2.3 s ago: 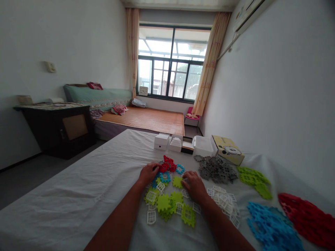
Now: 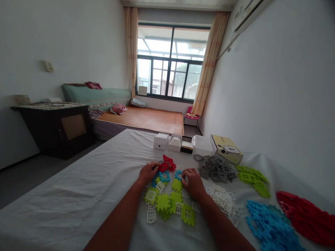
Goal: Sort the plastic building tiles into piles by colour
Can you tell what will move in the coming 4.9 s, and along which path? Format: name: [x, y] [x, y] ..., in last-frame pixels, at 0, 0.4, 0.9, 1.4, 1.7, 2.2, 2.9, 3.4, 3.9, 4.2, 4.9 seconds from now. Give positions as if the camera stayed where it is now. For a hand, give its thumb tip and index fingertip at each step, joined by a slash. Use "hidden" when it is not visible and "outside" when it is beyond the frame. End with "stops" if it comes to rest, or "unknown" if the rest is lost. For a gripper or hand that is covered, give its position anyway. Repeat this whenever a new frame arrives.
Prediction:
blue square tile: [178, 175] [181, 175] [177, 179] [228, 185] [271, 212] hidden hidden hidden hidden hidden hidden
grey square tile: hidden hidden hidden [196, 194] [196, 194] [196, 194] [207, 172] hidden hidden hidden hidden
right hand: [183, 179]/[182, 179] [184, 179]/[182, 171] [179, 180]/[177, 178] [234, 188]/[230, 185] [279, 219]/[277, 212] [207, 199]/[202, 193] [213, 169]/[211, 169] [197, 177]/[194, 173] [193, 184]/[188, 181] [196, 187]/[194, 184] [207, 190]/[206, 188]

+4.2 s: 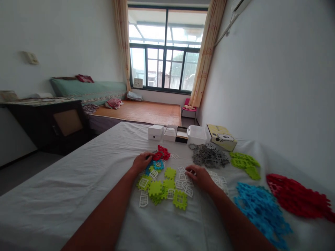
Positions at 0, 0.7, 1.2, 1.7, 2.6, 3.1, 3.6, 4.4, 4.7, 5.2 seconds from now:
white window piece: [189, 183] [189, 183] [204, 171] hidden hidden hidden hidden hidden hidden hidden
right hand: [188, 174]/[186, 171] [198, 175]/[198, 174] [203, 174]/[201, 175] [210, 169]/[209, 171] [192, 194]/[190, 192] [189, 185]/[186, 180] [201, 175]/[198, 174] [190, 184]/[193, 184] [189, 181]/[188, 180] [183, 190]/[181, 188]

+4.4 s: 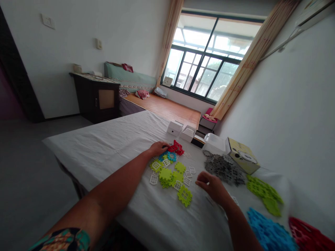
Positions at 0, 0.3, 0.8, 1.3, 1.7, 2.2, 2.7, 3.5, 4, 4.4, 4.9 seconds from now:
white window piece: [187, 181] [187, 181] [188, 181] [213, 182] hidden hidden hidden hidden hidden hidden hidden
white window piece: [178, 185] [178, 185] [178, 185] [178, 185] [178, 185] [178, 185] [178, 185] [178, 185] [182, 184] [209, 183] hidden
green tile with window: [185, 196] [185, 196] [185, 196] [185, 196] [185, 196] [185, 196] [185, 196] [185, 196] [185, 196] [185, 196] [195, 194]
right hand: [199, 183]/[201, 185] [199, 180]/[197, 179] [191, 185]/[189, 183] [208, 179]/[205, 178] [190, 183]/[188, 179] [207, 180]/[202, 177] [193, 179]/[191, 178] [184, 186]/[184, 180] [183, 185]/[184, 183] [202, 186]/[201, 183] [196, 202]/[195, 197]

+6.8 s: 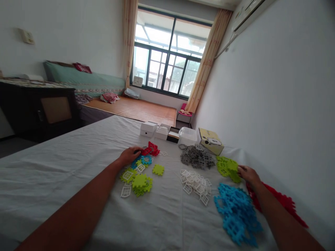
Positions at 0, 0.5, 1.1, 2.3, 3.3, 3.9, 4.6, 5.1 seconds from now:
solid green square tile: [140, 181] [140, 181] [151, 185] [231, 164] hidden hidden hidden hidden
solid green square tile: [158, 170] [158, 170] [158, 170] [158, 170] [169, 168] [226, 165] hidden hidden
green square frame tile: [139, 191] [139, 191] [148, 193] [149, 197] [149, 197] [149, 197] [155, 187] [233, 167]
right hand: [239, 165]/[237, 164] [149, 193]/[145, 180] [153, 195]/[148, 182] [234, 161]/[237, 157] [173, 165]/[171, 165] [229, 162]/[227, 157] [155, 192]/[150, 187] [236, 162]/[235, 162]

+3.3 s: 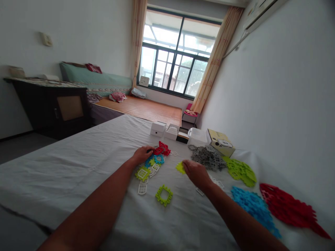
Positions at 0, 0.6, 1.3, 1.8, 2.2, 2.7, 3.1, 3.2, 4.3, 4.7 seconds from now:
solid green square tile: [181, 168] [238, 167] hidden hidden hidden hidden hidden hidden hidden hidden
green square frame tile: [164, 195] [164, 195] [168, 186] [245, 169] hidden hidden hidden hidden hidden hidden
red tile with window: hidden hidden hidden [164, 149] [164, 151] [154, 192] stops
red plastic tile: hidden hidden hidden hidden hidden [172, 153] [167, 153] [166, 154] [300, 207] [309, 217]
right hand: [186, 165]/[184, 165] [242, 165]/[240, 159] [171, 190]/[165, 185] [250, 164]/[248, 165] [223, 164]/[220, 161] [174, 158]/[173, 151] [168, 154]/[166, 150] [170, 153]/[168, 149] [287, 196]/[281, 193] unknown

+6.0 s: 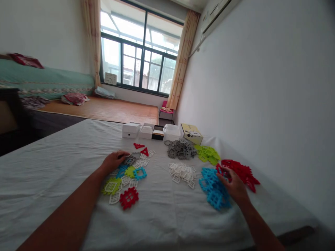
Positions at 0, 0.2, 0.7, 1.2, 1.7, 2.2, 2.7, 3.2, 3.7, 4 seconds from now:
red tile with window: [129, 198] [129, 198] [129, 198] [142, 194] [241, 174] hidden hidden hidden hidden hidden
red square tile: [225, 174] [248, 183] hidden hidden hidden hidden hidden hidden hidden hidden
red triangle tile: [144, 151] [144, 151] [144, 151] [144, 151] [144, 151] [144, 151] [143, 154] [185, 157] [237, 165] hidden
right hand: [219, 176]/[221, 169] [244, 182]/[249, 178] [172, 193]/[170, 182] [142, 204]/[138, 188] [239, 173]/[242, 168] [181, 168]/[179, 162] [143, 157]/[141, 155] [191, 164]/[187, 158] [236, 164]/[234, 162] [170, 161]/[167, 160]

